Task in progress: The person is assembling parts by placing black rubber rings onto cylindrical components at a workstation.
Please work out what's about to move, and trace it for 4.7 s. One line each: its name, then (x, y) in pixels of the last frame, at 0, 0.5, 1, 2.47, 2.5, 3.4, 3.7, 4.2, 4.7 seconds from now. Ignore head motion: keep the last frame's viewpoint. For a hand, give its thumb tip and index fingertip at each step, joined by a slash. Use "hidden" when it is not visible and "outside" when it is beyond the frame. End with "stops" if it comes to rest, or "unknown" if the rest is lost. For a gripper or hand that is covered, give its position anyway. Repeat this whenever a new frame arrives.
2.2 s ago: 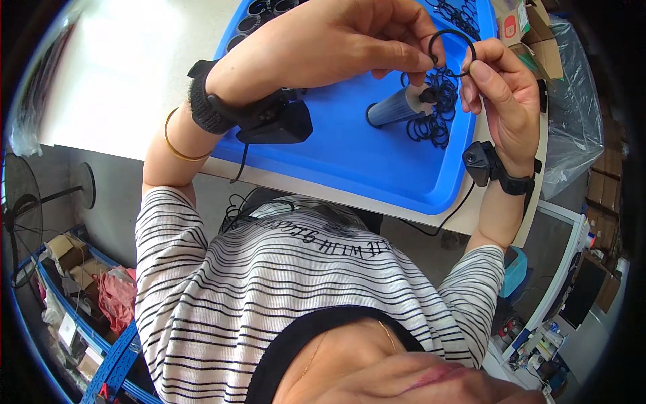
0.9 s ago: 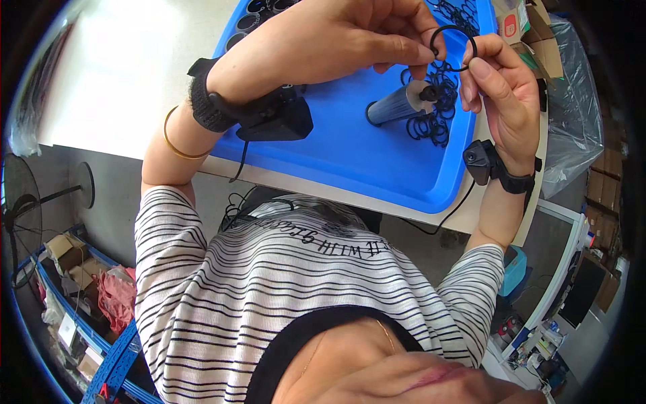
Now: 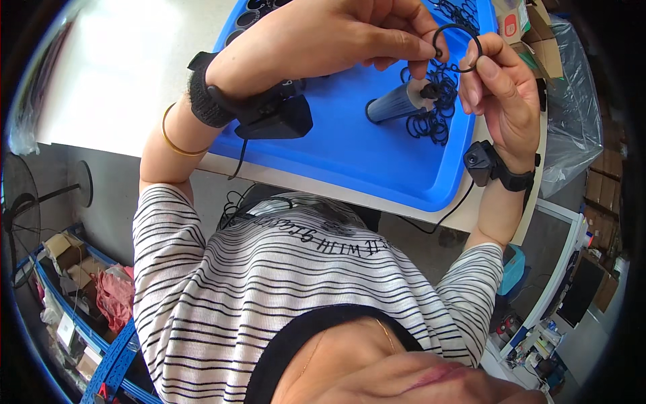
black open retaining ring: (457, 47) (458, 48) (457, 47) (460, 60) (459, 60) (422, 88) (419, 90) stops
left hand: (437, 49)/(442, 57) (435, 46)/(440, 56) (451, 53)/(453, 57) (429, 74)/(474, 33) (430, 75)/(473, 33) (417, 114)/(419, 60) (413, 116)/(415, 62) (407, 113)/(417, 63) (411, 112)/(424, 70)
right hand: (487, 60)/(466, 57) (487, 59)/(467, 57) (485, 57)/(465, 53) (490, 67)/(466, 56) (489, 66)/(465, 55) (493, 47)/(484, 46) (528, 73)/(514, 69) (447, 57)/(451, 58) (440, 73)/(442, 49)

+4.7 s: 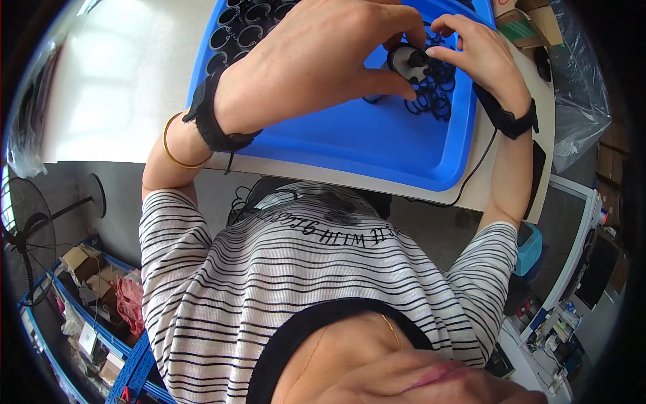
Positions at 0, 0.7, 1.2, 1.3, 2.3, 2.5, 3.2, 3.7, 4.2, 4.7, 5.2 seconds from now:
black open retaining ring: hidden hidden hidden hidden (451, 41) (450, 47) (467, 19) (465, 15) (447, 31) (430, 35) (409, 52)
left hand: (403, 85)/(411, 41) (399, 94)/(416, 36) (392, 83)/(408, 36) (391, 84)/(410, 33) (394, 39)/(397, 12) (401, 46)/(403, 14) (402, 46)/(403, 19) (403, 30)/(403, 14) (407, 44)/(424, 7) (413, 61)/(436, 10) (407, 79)/(415, 24)
right hand: (435, 46)/(435, 21) (436, 63)/(436, 41) (432, 64)/(430, 42) (432, 65)/(430, 43) (459, 34)/(460, 33) (461, 43)/(460, 42) (474, 23)/(471, 16) (481, 15)/(476, 8) (466, 30)/(471, 7) (451, 35)/(456, 6) (453, 12)/(450, 3)

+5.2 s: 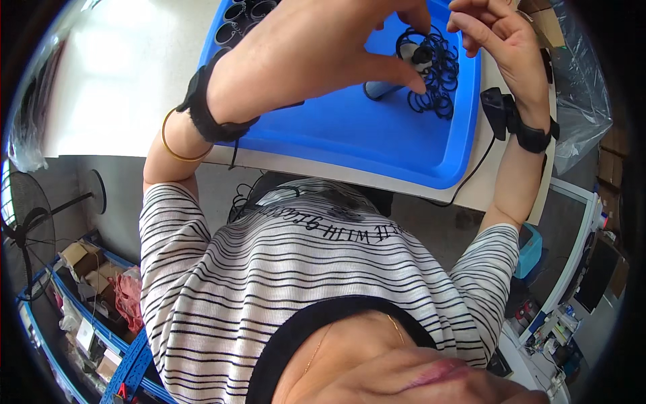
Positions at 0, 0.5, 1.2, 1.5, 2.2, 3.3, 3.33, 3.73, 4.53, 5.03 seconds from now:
black open retaining ring: hidden hidden hidden hidden hidden (465, 27) (466, 26) (447, 31) stops
left hand: (413, 75)/(420, 21) (405, 83)/(414, 34) (398, 94)/(422, 28) (401, 95)/(421, 21) (403, 88)/(416, 20) (447, 52)/(455, 20) (444, 42)/(449, 16) (423, 27)/(413, 16) (421, 25)/(414, 31) (430, 27)/(428, 28)
right hand: (457, 12)/(454, 3) (435, 62)/(427, 39) (435, 60)/(429, 44) (436, 60)/(435, 48) (433, 70)/(436, 52) (479, 23)/(479, 22) (481, 22)/(480, 21) (474, 31)/(461, 20) (480, 39)/(464, 26) (476, 42)/(459, 22)

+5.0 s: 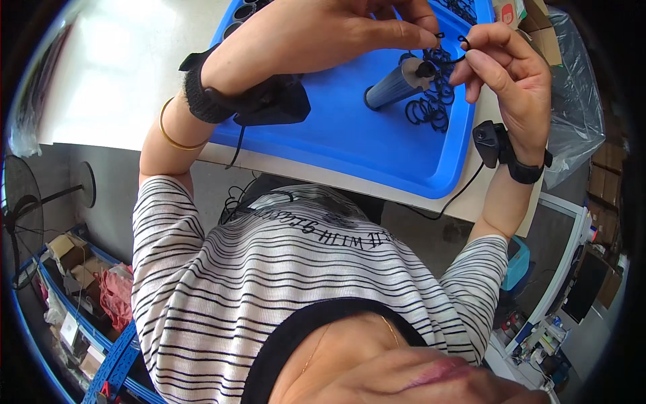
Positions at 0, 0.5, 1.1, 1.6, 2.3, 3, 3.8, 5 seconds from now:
black open retaining ring: (447, 47) (453, 46) (448, 43) (442, 39) (441, 36) (417, 72) (417, 74) hidden
left hand: (436, 44)/(433, 44) (444, 72)/(464, 46) (433, 65)/(484, 12) (439, 69)/(493, 19) (443, 66)/(494, 15) (418, 97)/(476, 44) (412, 92)/(469, 45) (412, 94)/(448, 34)
right hand: (476, 59)/(462, 39) (490, 53)/(469, 31) (481, 55)/(462, 46) (479, 55)/(459, 37) (468, 48)/(454, 30) (459, 28)/(459, 31) (436, 68)/(429, 40) (456, 51)/(453, 43)

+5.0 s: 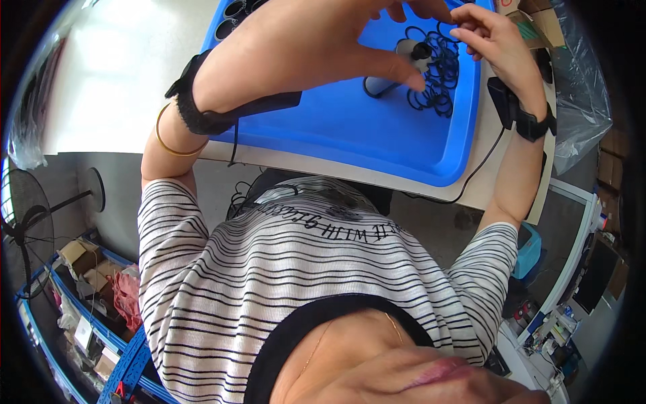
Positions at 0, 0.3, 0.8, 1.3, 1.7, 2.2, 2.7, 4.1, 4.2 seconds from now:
black open retaining ring: hidden (472, 27) (490, 31) (519, 26) (503, 29) (494, 19) outside outside outside
black open retaining ring: hidden (459, 43) (476, 45) (499, 32) (476, 3) hidden hidden hidden hidden
left hand: (411, 79)/(445, 14) (423, 45)/(437, 8) outside (494, 28)/(481, 26) outside outside outside (304, 229)/(302, 206) (303, 230)/(301, 206)
right hand: (457, 34)/(454, 26) (476, 16)/(470, 15) (478, 8)/(470, 9) (551, 30)/(538, 18) (502, 10)/(494, 6) (499, 14)/(495, 14) (498, 28)/outside (512, 4)/outside (512, 4)/outside

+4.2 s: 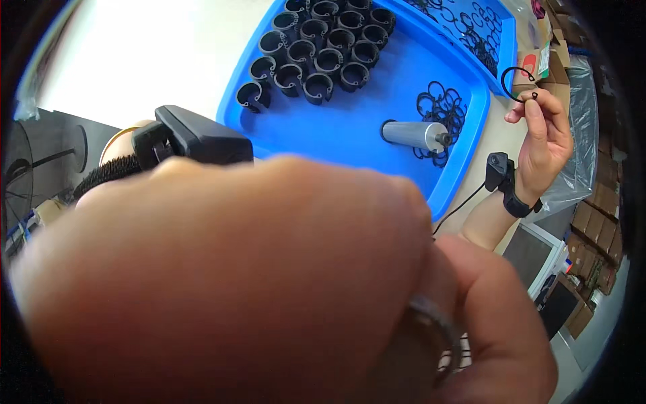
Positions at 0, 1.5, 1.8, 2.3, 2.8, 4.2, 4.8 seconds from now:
black open retaining ring: (519, 84) (520, 82) (521, 82) (516, 84) (493, 93) (464, 107) (470, 109)
left hand: (324, 246)/(330, 229) (315, 249)/(320, 220) (321, 240)/(329, 207) (359, 232)/(394, 187) (367, 33)/(406, 13) (476, 105)/(508, 98) (469, 89)/(470, 85)
right hand: (532, 104)/(531, 89) (534, 107)/(531, 86) (539, 111)/(536, 90) (531, 114)/(530, 91) (516, 111)/(509, 95) (484, 121)/(477, 109) (493, 115)/(482, 103)

